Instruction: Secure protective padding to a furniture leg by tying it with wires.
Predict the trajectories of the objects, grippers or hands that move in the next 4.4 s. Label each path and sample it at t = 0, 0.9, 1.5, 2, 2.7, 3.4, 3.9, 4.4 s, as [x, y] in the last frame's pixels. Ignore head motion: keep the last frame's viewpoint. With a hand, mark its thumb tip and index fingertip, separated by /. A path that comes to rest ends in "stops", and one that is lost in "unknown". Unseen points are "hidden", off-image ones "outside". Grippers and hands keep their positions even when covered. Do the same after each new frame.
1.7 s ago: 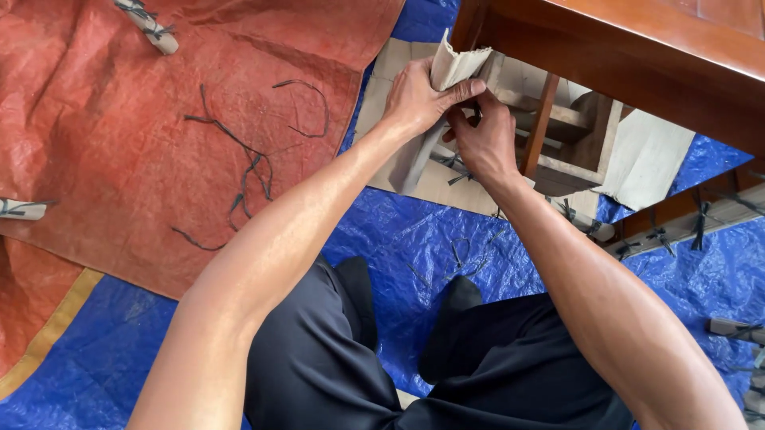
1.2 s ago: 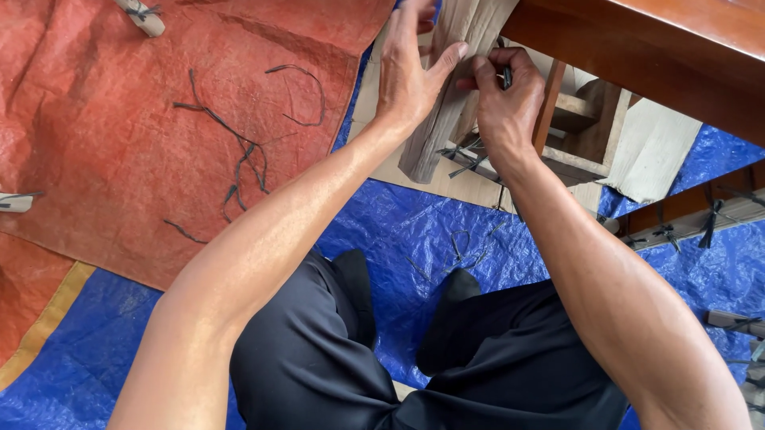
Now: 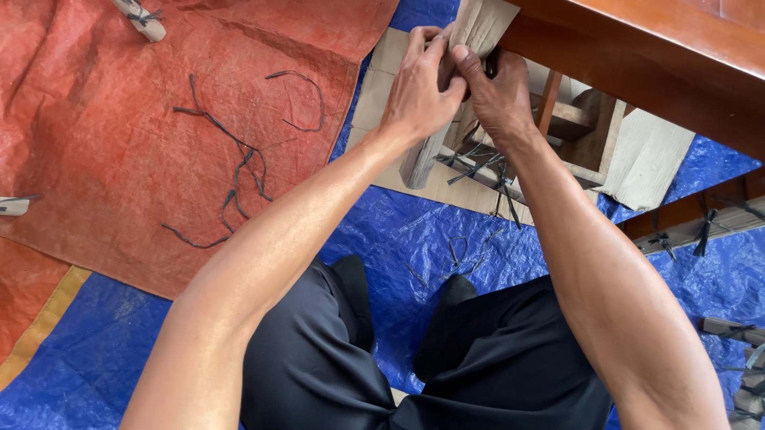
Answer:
folded cardboard padding strip: [449, 91] [441, 88] [440, 92] [435, 98] [431, 106] [438, 100] [433, 91] [433, 91]
dark grey tie strip: hidden hidden hidden hidden hidden [404, 13] [419, 35] [445, 49]
left hand: [460, 69]/[451, 22] outside/[456, 9] [450, 6]/[465, 14] [451, 0]/[471, 16] [449, 9]/[473, 20] [424, 10]/[418, 28] [436, 29]/[427, 37] [446, 49]/[436, 44]
right hand: [454, 49]/[461, 47] [442, 53]/[462, 61] [443, 48]/[452, 74] [436, 53]/[446, 92] [423, 69]/[448, 54] [449, 54]/[468, 57] [485, 56]/[479, 80] [468, 64]/[478, 79]

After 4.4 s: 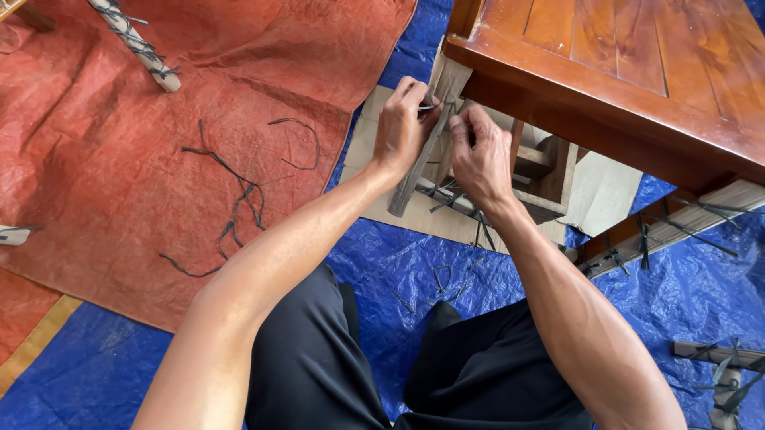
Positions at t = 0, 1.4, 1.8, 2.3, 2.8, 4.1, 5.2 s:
left hand: [436, 106]/[428, 102] [442, 106]/[450, 100] [440, 108]/[444, 99] [443, 110]/[425, 107] [457, 102]/[438, 104] [443, 84]/[436, 93] [419, 90]/[410, 96]
right hand: [453, 117]/[462, 129] [445, 104]/[452, 113] [461, 107]/[455, 92] [452, 104]/[453, 98] [443, 111]/[442, 99] [452, 110]/[456, 101] [452, 97]/[462, 98]

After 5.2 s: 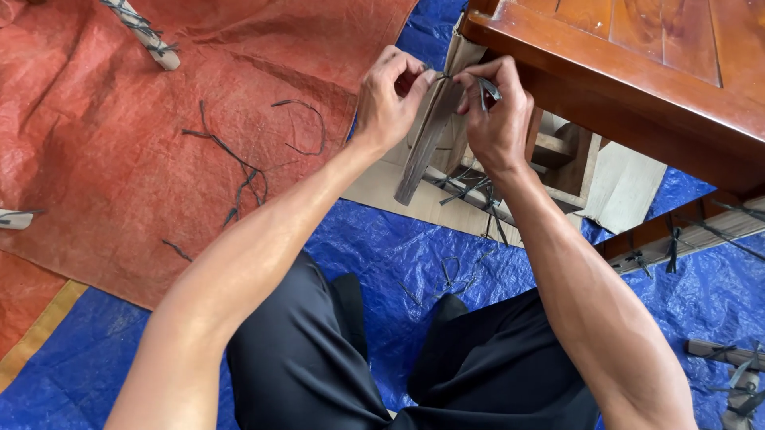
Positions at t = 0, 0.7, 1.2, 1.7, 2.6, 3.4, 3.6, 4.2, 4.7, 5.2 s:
dark grey tie strip: [447, 76] [452, 74] [446, 73] [446, 79] [440, 79] [461, 101] stops
thin dark tie wire: [445, 271] [445, 271] [445, 271] [445, 271] [445, 271] [445, 271] [445, 271] [445, 271] [433, 278] [429, 218]
left hand: [426, 69]/[415, 76] [444, 68]/[439, 71] [439, 83]/[446, 71] [448, 83]/[446, 76] [445, 63]/[447, 69] [355, 144]/[349, 130] [324, 158]/[318, 146] [314, 163]/[310, 153] [317, 160]/[313, 148] [394, 162]/[392, 158]
right hand: [463, 77]/[474, 77] [452, 81]/[453, 73] [451, 83]/[456, 79] [458, 86]/[470, 78] [466, 93]/[474, 89] [455, 199]/[467, 194] [459, 257]/[462, 259] [450, 267]/[453, 272] [425, 284]/[434, 279] [438, 219]/[438, 219]

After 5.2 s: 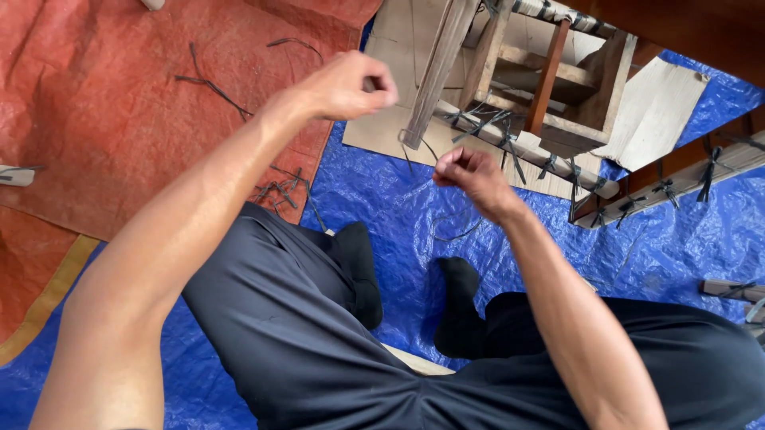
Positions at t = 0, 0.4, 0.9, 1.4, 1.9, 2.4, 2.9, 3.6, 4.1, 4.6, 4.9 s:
thin dark tie wire: [428, 148] [453, 122] [425, 3] [421, 14] [456, 27] [444, 34] [439, 36] [442, 38] stops
left hand: [390, 102]/[388, 98] [432, 101]/[422, 119] [397, 35]/[401, 14] [416, 24]/[410, 22] [420, 28]/[404, 34] [432, 75]/[422, 69] [428, 20]/[431, 29] [441, 38]/[441, 54] outside/[401, 9] outside/[398, 11] [429, 20]/[419, 25]
right hand: [442, 165]/[441, 166] [477, 137]/[472, 144] [541, 38]/[530, 37] [488, 52]/[483, 49] [479, 59]/[486, 54] [442, 51]/[453, 44] [448, 52]/[446, 51] [450, 66]/[456, 53] [489, 60]/[496, 64] [469, 51]/[472, 51] [471, 48]/[470, 49]

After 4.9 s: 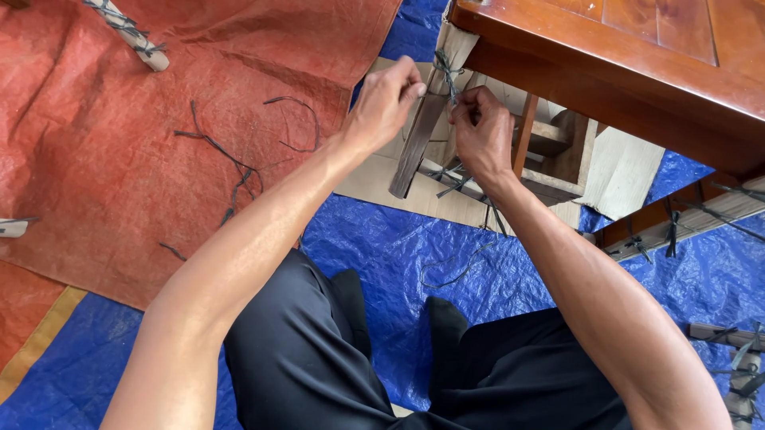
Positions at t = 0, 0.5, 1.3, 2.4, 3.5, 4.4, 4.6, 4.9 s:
thin dark tie wire: [435, 94] [435, 100] [434, 104] [443, 101] [448, 105] stops
long dark tie strip: [226, 153] [226, 153] [226, 153] [226, 153] [226, 153] [235, 183] [264, 223] [288, 167]
curved thin dark tie wire: [458, 277] [458, 277] [458, 277] [458, 277] hidden hidden [389, 261] [359, 258]
left hand: [421, 81]/[412, 85] [429, 93]/[425, 98] [430, 95]/[430, 107] [423, 90]/[416, 89] [280, 163]/[278, 163] [281, 225]/[271, 226] [262, 200]/[262, 197] [276, 174]/[274, 165]
right hand: [457, 104]/[457, 105] [446, 106]/[438, 109] [440, 104]/[432, 116] [459, 101]/[451, 107] [436, 300]/[442, 282] [377, 285]/[375, 275] [386, 250]/[382, 248] [380, 198]/[380, 166]

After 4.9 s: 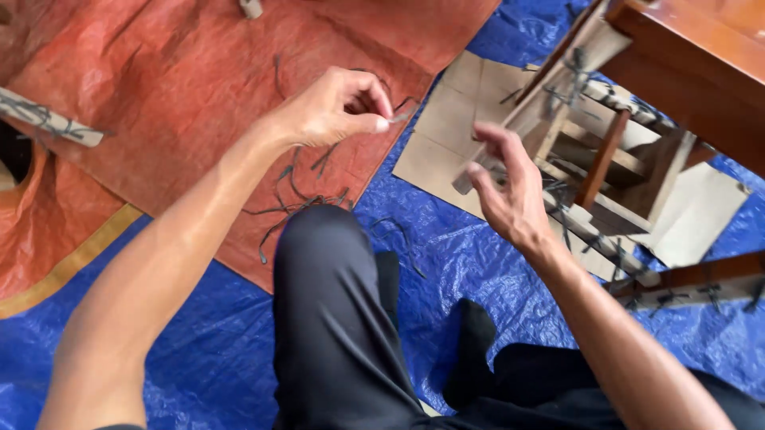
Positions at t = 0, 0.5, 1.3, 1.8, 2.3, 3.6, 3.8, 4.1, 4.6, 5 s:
long dark tie strip: [397, 118] [500, 148] [517, 102] [528, 138] [524, 132] [534, 120] [529, 117] [527, 114] [508, 111] [511, 128]
left hand: [382, 123]/[382, 115] [461, 137]/[462, 132] [517, 99]/[520, 89] [505, 100]/[496, 101] [504, 123]/[497, 122] [530, 125]/[537, 105] [525, 119]/[520, 113] [510, 110]/[505, 112] [505, 98]/[501, 104] [511, 102]/[510, 123]
right hand: [473, 166]/[479, 136] [573, 160]/[561, 172] [543, 121]/[545, 120] [560, 148]/[558, 148] [545, 135]/[547, 127] [536, 128]/[531, 116] [535, 126]/[530, 118] [544, 137]/[542, 132] [574, 143]/[562, 150] [548, 101]/[543, 105]

